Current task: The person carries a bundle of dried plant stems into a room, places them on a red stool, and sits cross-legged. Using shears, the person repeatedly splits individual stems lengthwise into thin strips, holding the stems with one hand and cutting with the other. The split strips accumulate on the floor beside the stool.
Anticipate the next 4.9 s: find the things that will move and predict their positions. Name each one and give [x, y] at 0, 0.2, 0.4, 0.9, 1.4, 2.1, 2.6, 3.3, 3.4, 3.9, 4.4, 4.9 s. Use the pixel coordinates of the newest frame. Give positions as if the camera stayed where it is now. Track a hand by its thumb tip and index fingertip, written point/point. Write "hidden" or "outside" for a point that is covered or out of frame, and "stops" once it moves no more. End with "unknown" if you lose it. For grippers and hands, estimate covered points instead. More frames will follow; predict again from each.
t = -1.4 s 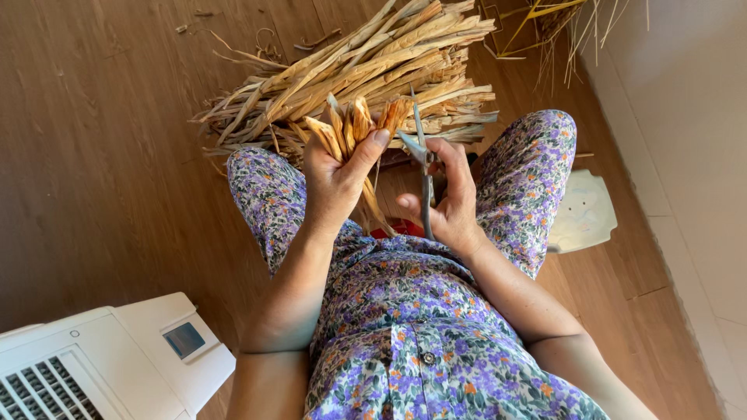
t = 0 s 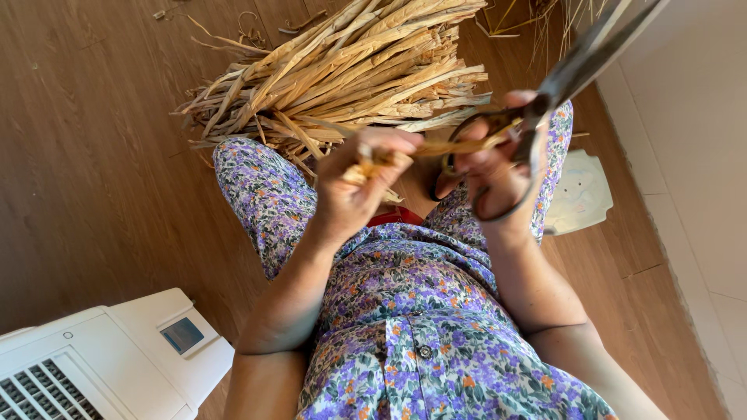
large metal shears: [539, 107] [603, 93] [571, 108] [544, 101] [514, 107] [521, 117] [415, 143] [418, 146] [421, 143] [429, 144] [511, 107] [501, 104]
small bunch of dried stems: [371, 169] [339, 151] [435, 154] [405, 142] [405, 151] [406, 158] [364, 146] [373, 146] [379, 145] [386, 145] [356, 105] [395, 98]
left hand: [402, 154]/[400, 148] [371, 133]/[378, 140] [447, 166]/[440, 151] [426, 154]/[413, 141] [429, 161]/[430, 141] [430, 167]/[436, 150] [380, 127]/[388, 123] [396, 129]/[401, 122] [403, 134]/[406, 125] [410, 136]/[413, 134] [390, 79]/[384, 78] [410, 81]/[404, 71]
right hand: [476, 155]/[515, 102] [534, 144]/[560, 91] [516, 162]/[536, 107] [473, 148]/[509, 93] [450, 148]/[484, 99] [452, 151]/[492, 111] [385, 188]/[420, 124] [389, 186]/[418, 134] [391, 182]/[420, 133] [400, 171]/[423, 132] [494, 108]/[492, 96] [475, 112]/[488, 93]

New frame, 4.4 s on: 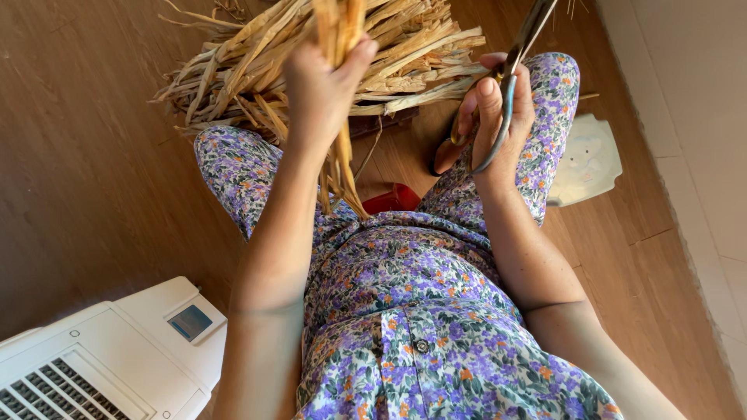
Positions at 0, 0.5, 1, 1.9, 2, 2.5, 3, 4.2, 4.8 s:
large metal shears: [507, 76] [497, 72] [498, 72] [511, 97] [493, 103] [459, 123] [491, 95] [400, 119] [406, 112]
small bunch of dried stems: [336, 82] [383, 67] [353, 113] [361, 112] [368, 116] [362, 112] [378, 106] [328, 122] [342, 120]
left hand: [371, 49]/[364, 48] [399, 47]/[391, 36] [385, 107]/[386, 98] [396, 115]/[389, 102] [401, 120]/[392, 105] [404, 116]/[396, 104] [411, 108]/[404, 85] [358, 104]/[362, 94] [377, 110]/[374, 97]
right hand: [487, 78]/[486, 63] [468, 82]/[482, 59] [430, 123]/[469, 61] [415, 122]/[477, 75] [411, 124]/[467, 78] [424, 110]/[455, 79] [438, 104]/[468, 72] [370, 172]/[406, 99] [380, 159]/[413, 98]

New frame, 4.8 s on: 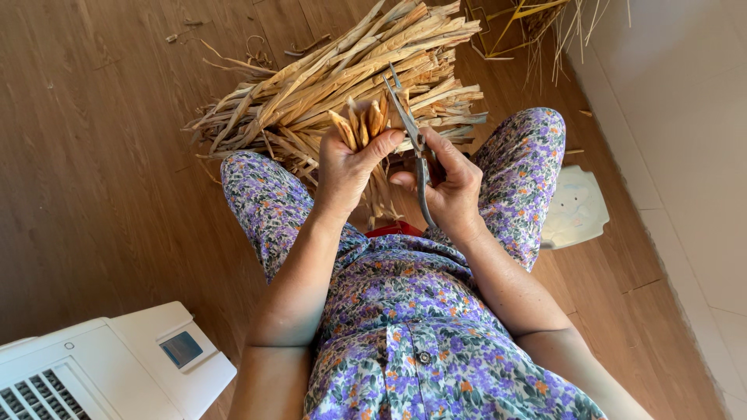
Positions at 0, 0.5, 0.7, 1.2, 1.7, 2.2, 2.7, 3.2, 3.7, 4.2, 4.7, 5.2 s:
large metal shears: [417, 140] [441, 135] [477, 121] [497, 125] [489, 123] [486, 123] [491, 106] [489, 108] [475, 109] [411, 154] [399, 155] [405, 158]
small bunch of dried stems: [364, 140] [354, 129] [294, 126] [380, 78] [403, 101] [394, 72] [371, 127] [380, 146] [375, 159] [340, 152] [345, 154] [354, 153]
left hand: [395, 133]/[392, 123] [371, 118]/[377, 117] [307, 113]/[303, 97] [409, 69]/[396, 53] [425, 90]/[423, 85] [414, 59]/[407, 56] [396, 134]/[392, 118] [401, 163]/[396, 145] [406, 169]/[393, 144] [366, 143]/[366, 133] [371, 142]/[372, 137] [378, 138]/[381, 130]
right hand: [392, 179]/[423, 129] [413, 159]/[434, 126] [448, 135]/[465, 111] [478, 123]/[487, 117] [471, 125]/[478, 118] [468, 124]/[476, 117] [443, 148]/[473, 100] [424, 160]/[462, 99] [412, 160]/[447, 101] [383, 200]/[409, 138] [372, 199]/[404, 138] [379, 192]/[404, 144]

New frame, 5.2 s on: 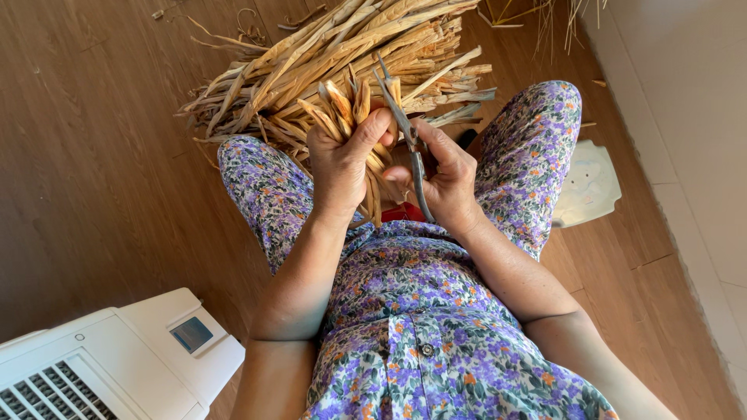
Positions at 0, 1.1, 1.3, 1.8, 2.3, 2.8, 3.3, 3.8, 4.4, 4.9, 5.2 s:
large metal shears: [411, 138] [517, 99] [517, 98] [495, 99] [461, 102] [436, 127] [456, 116] [506, 81] [657, 140] [666, 90] [666, 85]
small bunch of dried stems: [356, 134] [444, 73] [449, 72] [440, 64] [406, 87] [383, 115] [421, 134] [485, 112] [489, 143] [426, 109] [297, 176]
left hand: [381, 117]/[384, 108] [464, 72]/[454, 60] [460, 72]/[454, 60] [471, 55]/[467, 51] [441, 83]/[440, 78] [418, 110]/[417, 115] [447, 140]/[436, 124] [486, 188]/[462, 140] [348, 100]/[388, 73] [238, 44]/outside [264, 87]/[299, 87]
right hand: [384, 175]/[409, 122] [502, 97]/[501, 95] [502, 96]/[500, 94] [470, 107]/[488, 85] [431, 130]/[459, 87] [406, 166]/[429, 113] [402, 171]/[435, 112] [442, 129]/[478, 84] [602, 176]/[675, 121] [653, 97]/[651, 76] [650, 91]/[650, 73]

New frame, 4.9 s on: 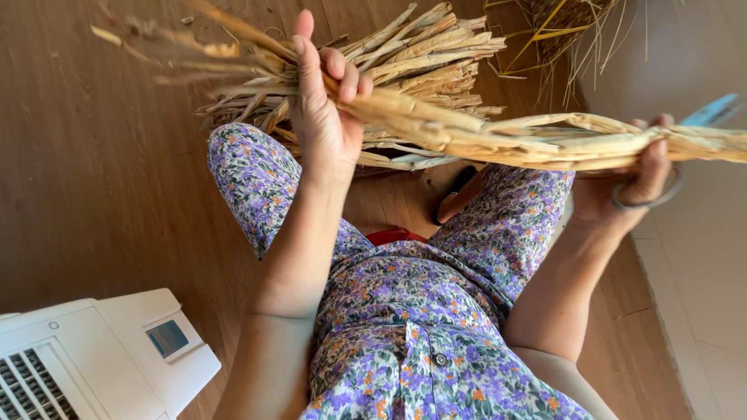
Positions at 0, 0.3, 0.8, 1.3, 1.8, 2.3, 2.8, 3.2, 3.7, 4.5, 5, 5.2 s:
large metal shears: [671, 146] [669, 142] [536, 136] [521, 202] [535, 204] [548, 202] [524, 199] [528, 203] [541, 204] [566, 206] [504, 223] [568, 205]
small bunch of dried stems: [455, 134] [330, 179] [370, 154] [431, 171] [430, 176] [430, 176] [433, 183] [434, 185] [433, 185] [442, 184] [446, 195] [438, 184]
left hand: [299, 49]/[317, 12] [316, 90]/[344, 96] [388, 139]/[403, 150] [435, 180]/[444, 199] [446, 195]/[444, 208] [438, 194]/[440, 206] [436, 205]/[440, 215] [436, 206]/[439, 216] [436, 205]/[439, 208] [439, 209]/[431, 200] [441, 215]/[425, 200] [434, 209]/[428, 207]
right hand: [659, 151]/[657, 132] [655, 145]/[654, 131] [524, 174]/[522, 126] [504, 233]/[506, 187] [510, 229]/[528, 198] [522, 221]/[529, 200] [507, 224]/[508, 198] [507, 223]/[512, 203] [523, 228]/[525, 201] [536, 230]/[545, 199] [488, 247]/[502, 212] [539, 224]/[544, 198]

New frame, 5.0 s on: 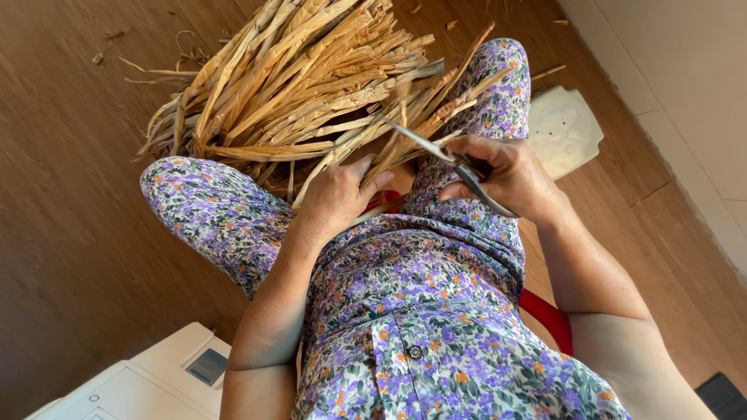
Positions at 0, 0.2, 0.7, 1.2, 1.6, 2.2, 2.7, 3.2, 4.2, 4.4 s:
large metal shears: [455, 163] [513, 121] [470, 136] [464, 138] [469, 134] [476, 156] [462, 149] [472, 146] [423, 165] [468, 148]
small bunch of dried stems: [391, 152] [375, 146] [386, 160] [372, 160] [370, 156] [368, 144] [380, 151] [369, 151] [358, 74] [473, 64]
left hand: [391, 177]/[373, 164] [378, 175]/[376, 172] [383, 195]/[397, 182] [369, 191]/[397, 185] [367, 188]/[394, 175] [371, 178]/[369, 181] [377, 184]/[370, 183] [370, 184]/[380, 167] [389, 179]/[337, 71] [437, 189]/[411, 105]
right hand: [446, 196]/[450, 151] [487, 154]/[488, 121] [465, 176]/[454, 140] [453, 176]/[451, 141] [465, 173]/[465, 135] [467, 198]/[473, 145] [455, 191]/[462, 140] [461, 177]/[467, 141] [388, 177]/[398, 124] [412, 146]/[431, 88]

